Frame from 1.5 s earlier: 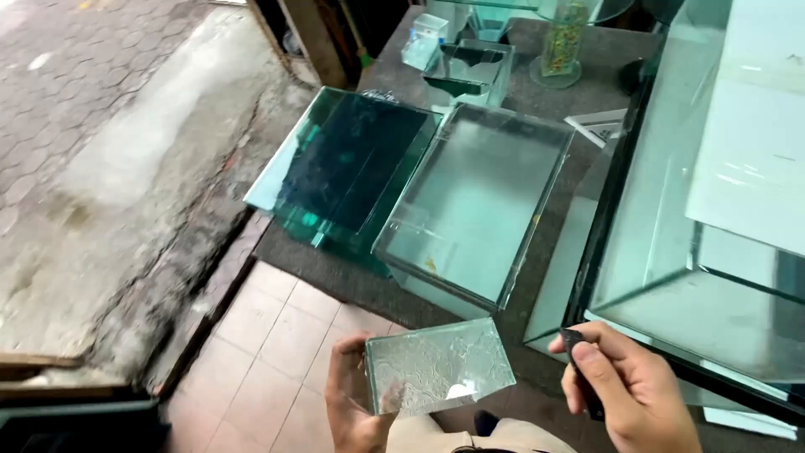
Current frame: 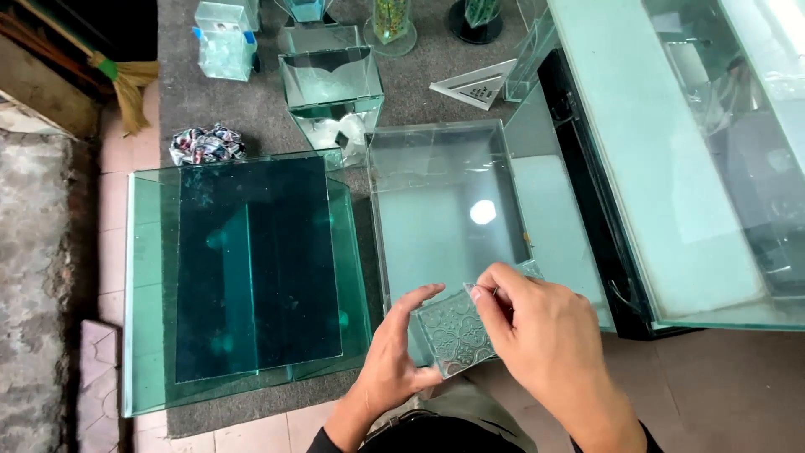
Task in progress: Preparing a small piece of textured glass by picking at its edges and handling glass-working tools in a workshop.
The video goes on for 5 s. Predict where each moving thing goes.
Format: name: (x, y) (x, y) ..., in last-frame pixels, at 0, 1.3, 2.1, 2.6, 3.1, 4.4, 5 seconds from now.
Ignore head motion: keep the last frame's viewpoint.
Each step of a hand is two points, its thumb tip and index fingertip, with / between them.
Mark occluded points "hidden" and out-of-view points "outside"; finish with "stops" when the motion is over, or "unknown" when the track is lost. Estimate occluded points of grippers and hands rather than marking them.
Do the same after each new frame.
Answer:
dark utility knife blade: (484, 306) (479, 341) (473, 345) (494, 338) (485, 350) (493, 379) (468, 385)
left hand: (448, 358)/(435, 289) (459, 356)/(435, 303) (454, 353)/(437, 303) (398, 358)/(386, 287) (482, 364)/(469, 384) (482, 389)/(472, 411) (467, 363)/(459, 383)
right hand: (482, 293)/(489, 302) (477, 311)/(486, 328) (472, 315)/(477, 329) (496, 299)/(497, 320) (525, 317)/(492, 320) (528, 332)/(536, 364) (498, 347)/(501, 375)

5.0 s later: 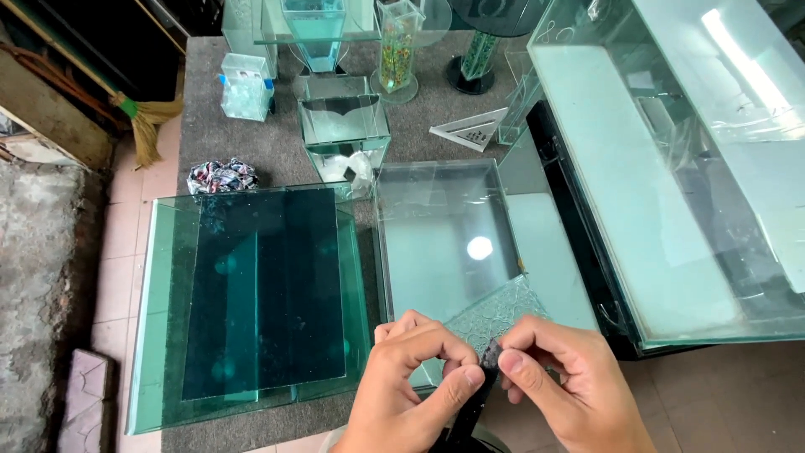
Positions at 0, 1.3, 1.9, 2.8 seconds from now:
small textured glass box: (488, 325) (488, 325) (488, 325) (481, 343)
dark utility knife blade: (479, 388) (500, 417) (490, 383) (532, 319)
left hand: (478, 365)/(471, 385) (495, 386)/(484, 395) (488, 361)/(473, 390) (471, 389)/(445, 325)
right hand: (505, 352)/(508, 381) (508, 378)/(520, 410) (494, 372)/(505, 389) (533, 316)/(539, 323)

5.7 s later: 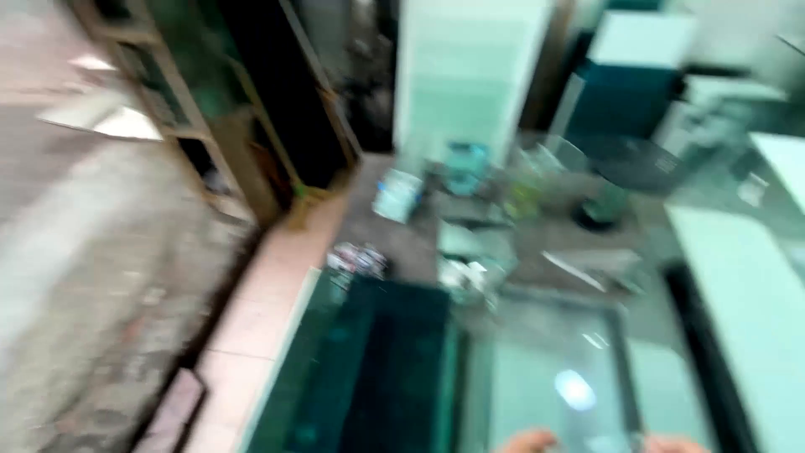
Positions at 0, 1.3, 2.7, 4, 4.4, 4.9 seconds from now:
left hand: outside/(550, 440) outside stops
right hand: (654, 451)/outside outside outside outside outside outside

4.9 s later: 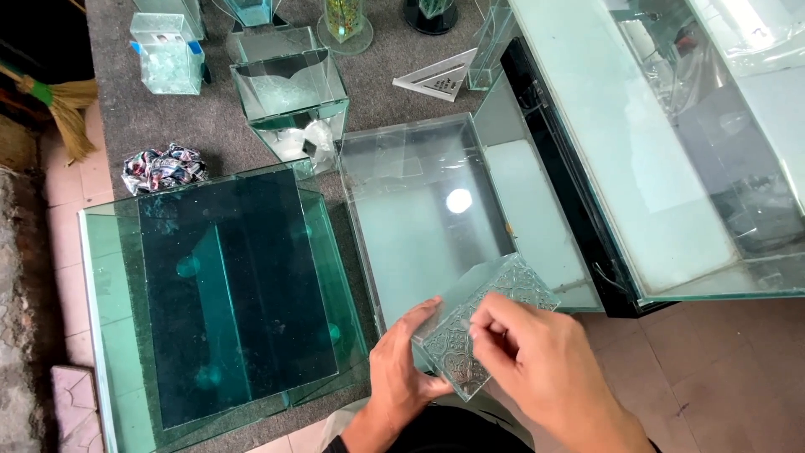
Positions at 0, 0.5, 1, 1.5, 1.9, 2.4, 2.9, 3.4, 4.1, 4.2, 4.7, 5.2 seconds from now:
left hand: (475, 365)/(434, 307) (470, 384)/(434, 308) (468, 381)/(432, 309) (471, 363)/(434, 309) (471, 365)/(435, 310) (474, 365)/(435, 310) (473, 366)/(435, 311) (467, 359)/(435, 310) (463, 358)/(435, 311) (460, 358)/(435, 310) (470, 362)/(435, 307) (470, 361)/(435, 308)

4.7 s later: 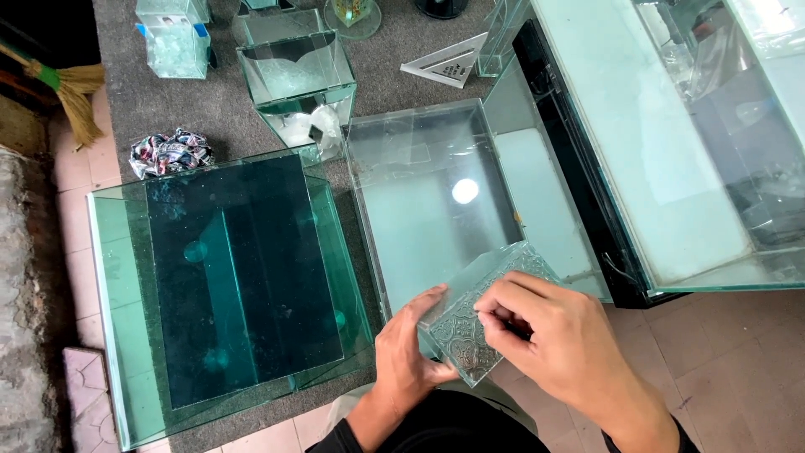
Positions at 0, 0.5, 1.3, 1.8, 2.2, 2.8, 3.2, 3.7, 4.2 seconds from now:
dark utility knife blade: (516, 327) (513, 324) (527, 277) (529, 273) (526, 272) (520, 331) (565, 273) (556, 267) (554, 269)
left hand: (474, 348)/(440, 293) (474, 347)/(440, 294) (465, 307)/(459, 301) (443, 270)/(452, 261) (488, 336)/(463, 289) (498, 403)/(456, 292) (497, 378)/(455, 295) (497, 388)/(454, 295) (494, 379)/(454, 295)
right hand: (491, 307)/(493, 318) (489, 311)/(492, 323) (523, 261)/(515, 270) (526, 259)/(516, 268) (525, 265)/(514, 271) (500, 309)/(504, 317) (544, 264)/(539, 268) (544, 259)/(546, 268) (543, 266)/(546, 276)

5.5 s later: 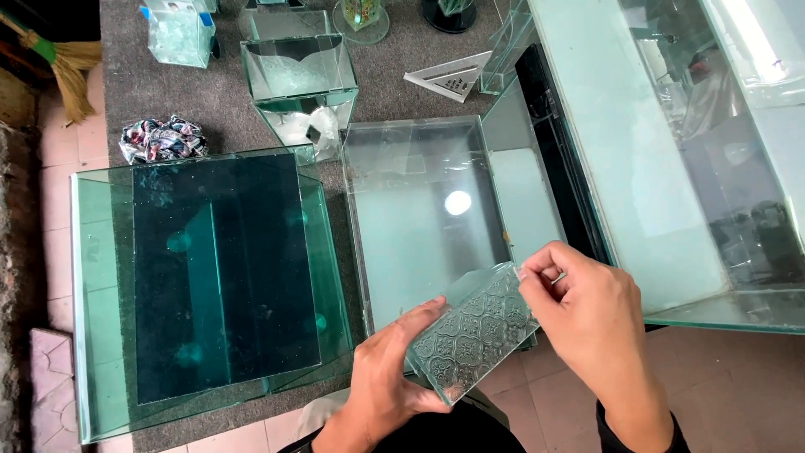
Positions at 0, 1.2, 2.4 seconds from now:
dark utility knife blade: (533, 287) (530, 322) (528, 335)
left hand: (457, 414)/(437, 310) (458, 415)/(439, 311) (451, 366)/(430, 326)
right hand: (526, 280)/(530, 291) (521, 284)/(524, 298) (553, 291)/(547, 303)

